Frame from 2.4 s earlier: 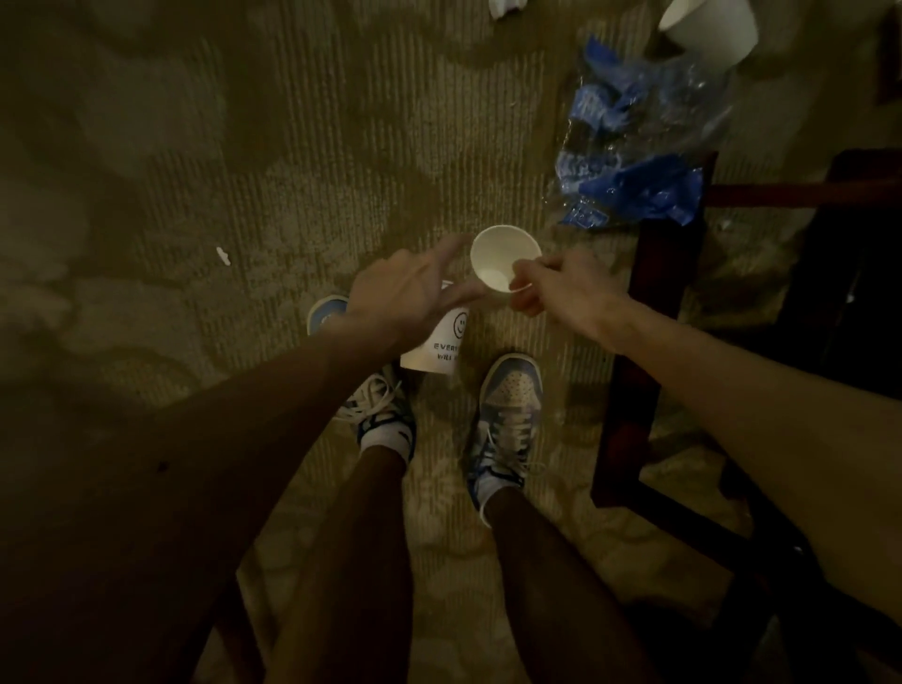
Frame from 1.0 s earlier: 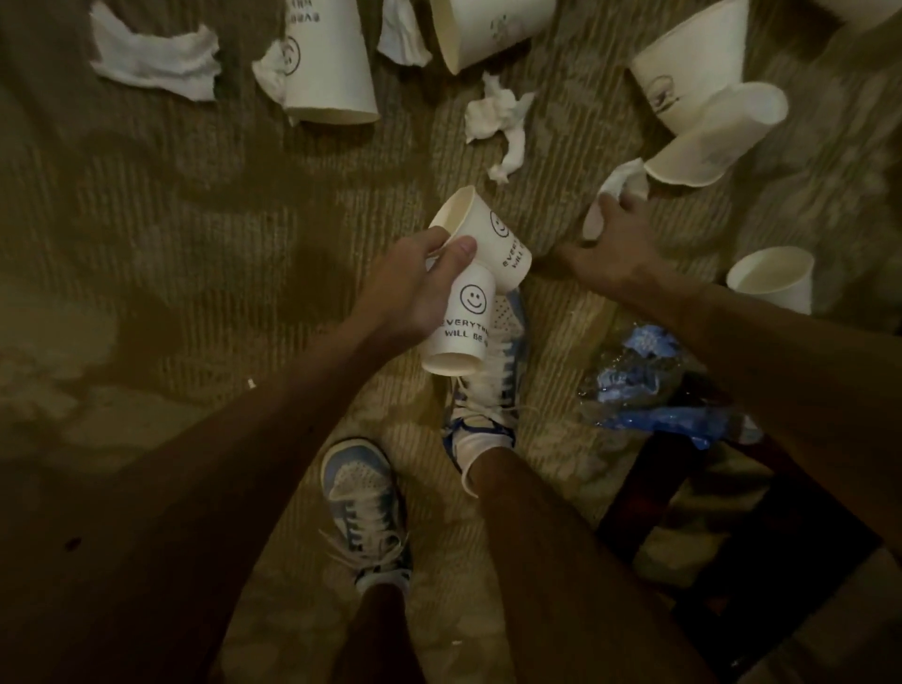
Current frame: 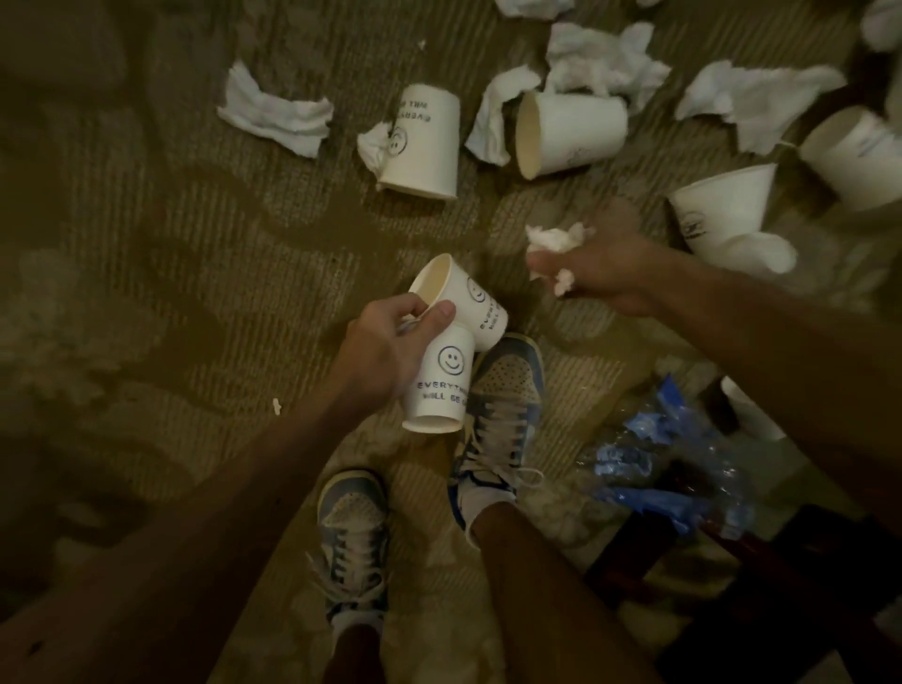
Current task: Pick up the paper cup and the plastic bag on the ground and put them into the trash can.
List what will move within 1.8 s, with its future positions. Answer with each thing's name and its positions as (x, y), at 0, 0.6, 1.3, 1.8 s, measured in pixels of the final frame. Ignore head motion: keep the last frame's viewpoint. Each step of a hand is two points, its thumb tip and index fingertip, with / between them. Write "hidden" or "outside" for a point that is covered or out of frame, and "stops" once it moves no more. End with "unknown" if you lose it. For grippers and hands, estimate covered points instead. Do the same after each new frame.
smiley-face paper cup: (440, 378) hidden hidden outside
smiley-face paper cup: (465, 299) hidden hidden outside

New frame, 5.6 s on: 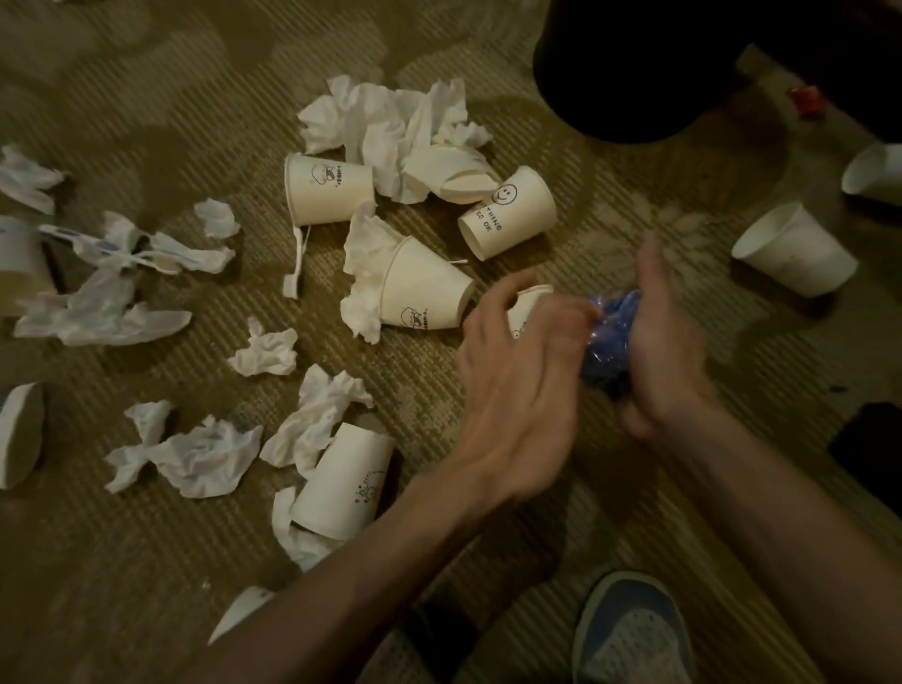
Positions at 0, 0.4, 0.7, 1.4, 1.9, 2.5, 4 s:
blue and clear plastic bag: (609, 340) (608, 339) (593, 347) (707, 56) outside outside outside
crushed paper cup with cartoon: (528, 307) (521, 334) (525, 335) outside outside outside hidden
white paper cup with faint print: (795, 250) (795, 250) (795, 250) (795, 250) (795, 250) (795, 250) (772, 148)
white paper cup with faint print: (877, 172) (877, 172) (877, 172) (877, 172) (877, 172) (877, 172) outside
left hand: (560, 303)/(595, 313) (494, 318)/(450, 310) (511, 317)/(499, 316) outside outside outside (813, 127)/(731, 141)
right hand: (627, 244)/(573, 309) (623, 255)/(598, 298) (620, 268)/(598, 321) outside/(713, 5) outside outside outside/(878, 207)

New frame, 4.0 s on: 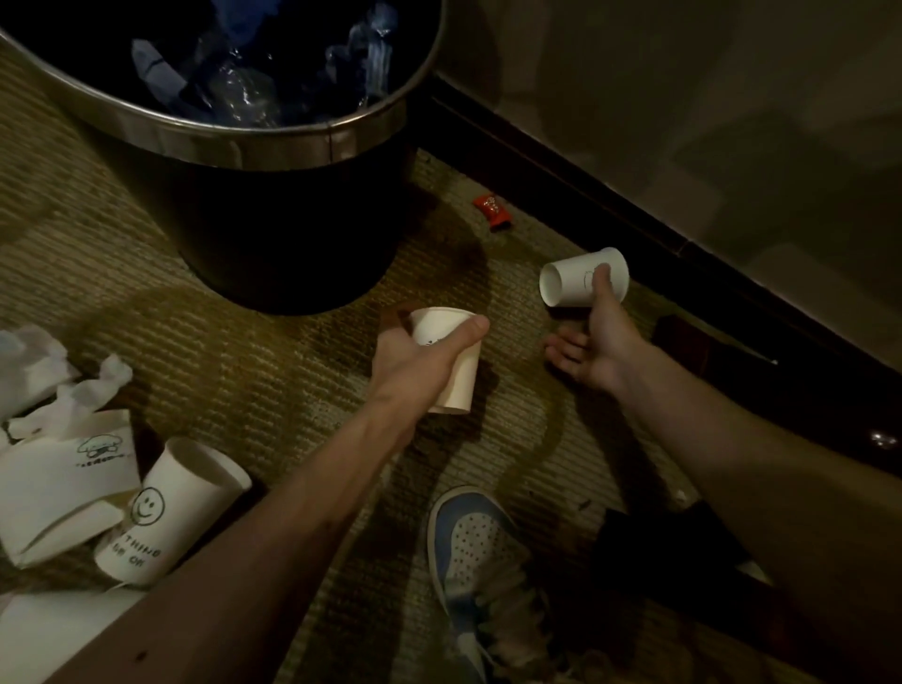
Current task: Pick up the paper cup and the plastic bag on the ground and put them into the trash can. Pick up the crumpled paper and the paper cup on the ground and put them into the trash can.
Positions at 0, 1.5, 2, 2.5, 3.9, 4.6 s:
white paper cup with faint print: (448, 360) (419, 339) (492, 256) outside hidden hidden
white paper cup with faint print: (584, 279) (360, 395) (356, 337) outside hidden hidden
red candy wrapper: (492, 212) (486, 203) (530, 86) outside hidden hidden
paper cup with cartoon logo: (56, 632) (56, 632) (56, 632) hidden (72, 660) (101, 660)
flattened paper cup with cartoon logo: (68, 484) (68, 484) hidden hidden (24, 513) (38, 513)
left hand: (482, 315)/(425, 308) (400, 292)/(384, 306) (500, 169)/(441, 236) outside (42, 624)/outside (92, 629)/(14, 646)
right hand: (593, 265)/(573, 313) (454, 227)/(471, 210) (539, 78)/(541, 76) outside (3, 545)/(41, 447) (75, 517)/(73, 461)

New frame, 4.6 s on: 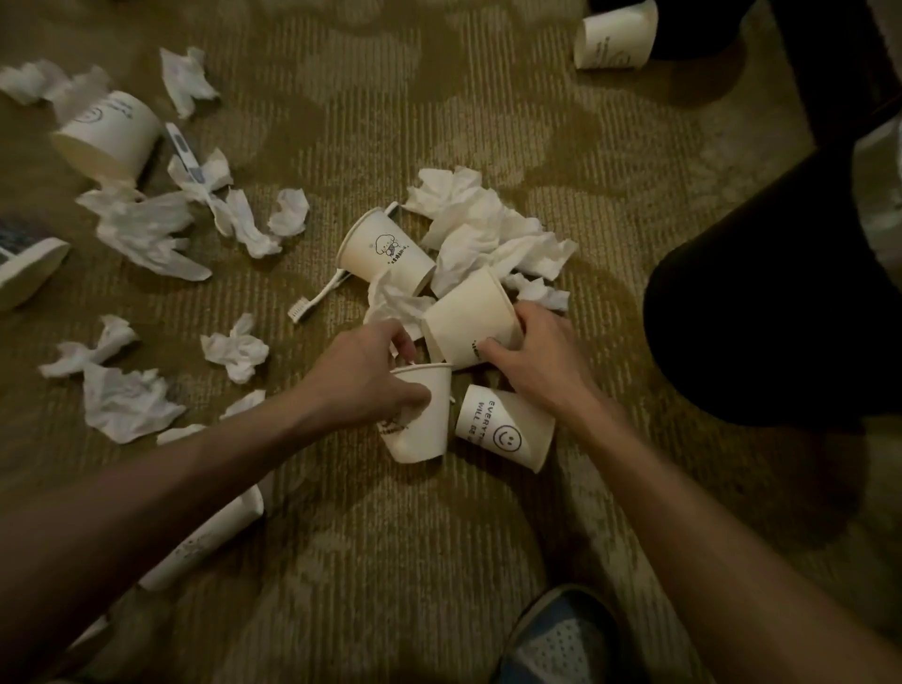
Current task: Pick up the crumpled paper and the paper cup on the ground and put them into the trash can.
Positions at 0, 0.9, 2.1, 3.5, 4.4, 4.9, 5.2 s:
paper cup with cartoon logo: (419, 413) (396, 422) (785, 62) outside stops
flattened paper cup with cartoon logo: (471, 319) (446, 343) outside outside stops
smiley-face paper cup: (505, 427) (505, 427) outside outside hidden hidden hidden
large bunch of crumpled white tissue: (482, 233) (482, 233) (482, 233) (482, 233) (491, 267) (496, 336) (514, 341)
left hand: (429, 395)/(410, 360) (454, 349)/(440, 342) outside (796, 140)/(726, 125) (515, 218)/(506, 197) (558, 225)/(575, 265) (554, 235)/(557, 303)
right hand: (481, 340)/(503, 314) (480, 328)/(462, 301) outside outside (544, 242)/(546, 235) (608, 236)/(541, 244) (620, 245)/(557, 259)

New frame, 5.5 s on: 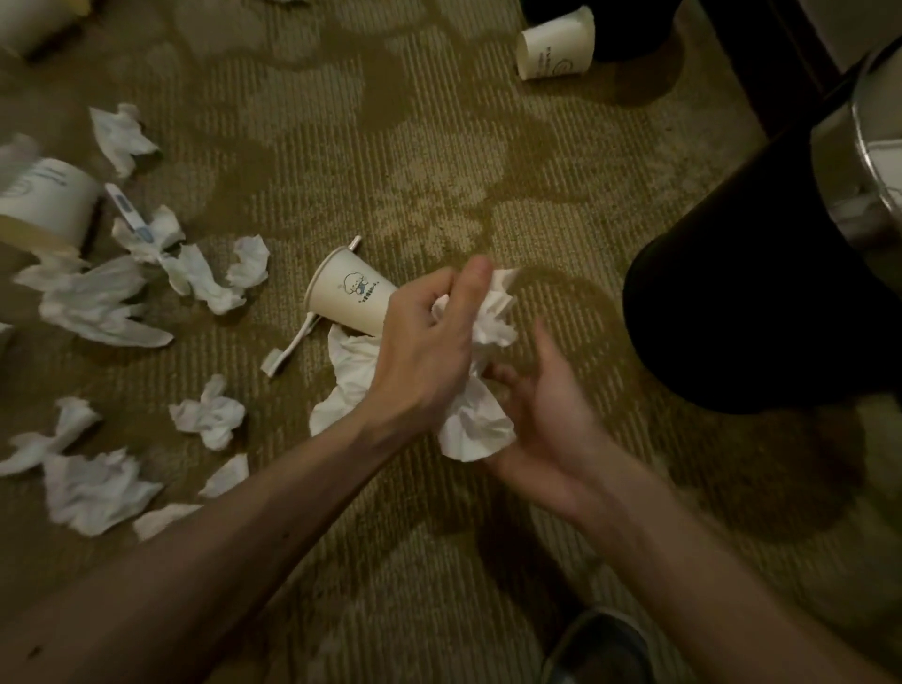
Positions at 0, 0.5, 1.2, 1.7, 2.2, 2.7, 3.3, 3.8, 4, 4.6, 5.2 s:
large bunch of crumpled white tissue: (476, 381) (422, 452) (300, 344) (332, 331) (453, 150) outside outside outside outside hidden hidden
paper cup with cartoon logo: (352, 292) (352, 292) (352, 292) (346, 287) (497, 74) outside outside outside outside hidden hidden
long crumpled white tissue: (347, 378) (347, 378) (347, 378) (347, 378) (347, 378) (347, 378) (347, 378) (347, 378) (347, 378) (375, 372) (351, 442)
cotton swab: (421, 417) (421, 417) (421, 417) (421, 417) (421, 417) (421, 417) (421, 417) (421, 417) (421, 417) (406, 409) (402, 424)
left hand: (482, 260)/(482, 320) (434, 434)/(447, 392) (295, 304)/(294, 298) (299, 279)/(321, 292) (433, 15)/(464, 61) outside outside outside/(802, 194) (432, 382)/(381, 358) (375, 434)/(400, 353) (366, 394)/(352, 430)
right hand: (523, 319)/(440, 354) (405, 402)/(363, 412) (358, 251)/(366, 268) (327, 288)/(346, 241) (480, 59)/outside outside outside outside (553, 433)/(574, 428) (408, 419)/(418, 414) (399, 423)/(400, 436)

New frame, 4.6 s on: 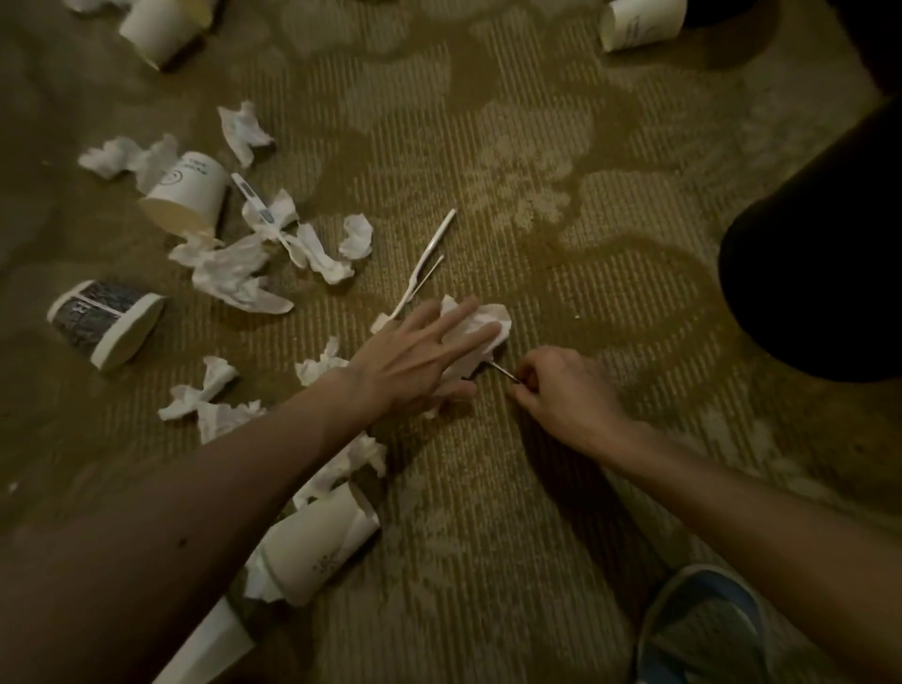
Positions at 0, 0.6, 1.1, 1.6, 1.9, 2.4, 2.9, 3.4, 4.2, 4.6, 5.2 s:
long crumpled white tissue: (472, 336) (452, 399) (473, 360) (237, 356) (241, 446) (282, 506) (288, 488) (168, 511) (211, 551) (192, 529) (235, 526)
cotton swab: (502, 369) (503, 381) (441, 299) (167, 335) (192, 426) (163, 449) (134, 471) (106, 493) (144, 492) (119, 489) (176, 462)
crumpled white tissue: (345, 465) (345, 465) (345, 465) (345, 465) (345, 465) (308, 461) (264, 435) (153, 509) (177, 537) (163, 509) (208, 518)
narrow folded white tissue: hidden hidden (246, 580) (246, 580) (246, 580) (246, 580) (246, 580) (246, 580) (187, 500) (158, 500) (204, 506)
wide crumpled white tissue: (228, 419) (228, 419) (228, 419) (228, 419) (228, 419) (228, 419) (228, 419) (228, 419) (228, 419) (233, 444) (228, 458)
left hand: (476, 390)/(498, 316) (469, 353)/(456, 386) (462, 269)/(468, 326) (172, 283)/(249, 364) (202, 393)/(235, 436) (221, 428)/(281, 451) (197, 394)/(276, 385) (152, 451)/(173, 491) (132, 461)/(200, 450) (148, 454)/(180, 477) (177, 427)/(236, 434)
right hand: (505, 378)/(513, 375) (500, 380)/(502, 392) (459, 335)/(439, 344) (199, 433)/(197, 422) (296, 450)/(301, 445) (323, 460)/(334, 455) (250, 443)/(259, 441) (219, 516)/(218, 524) (202, 480)/(184, 495) (222, 455)/(211, 422) (202, 458)/(191, 481)

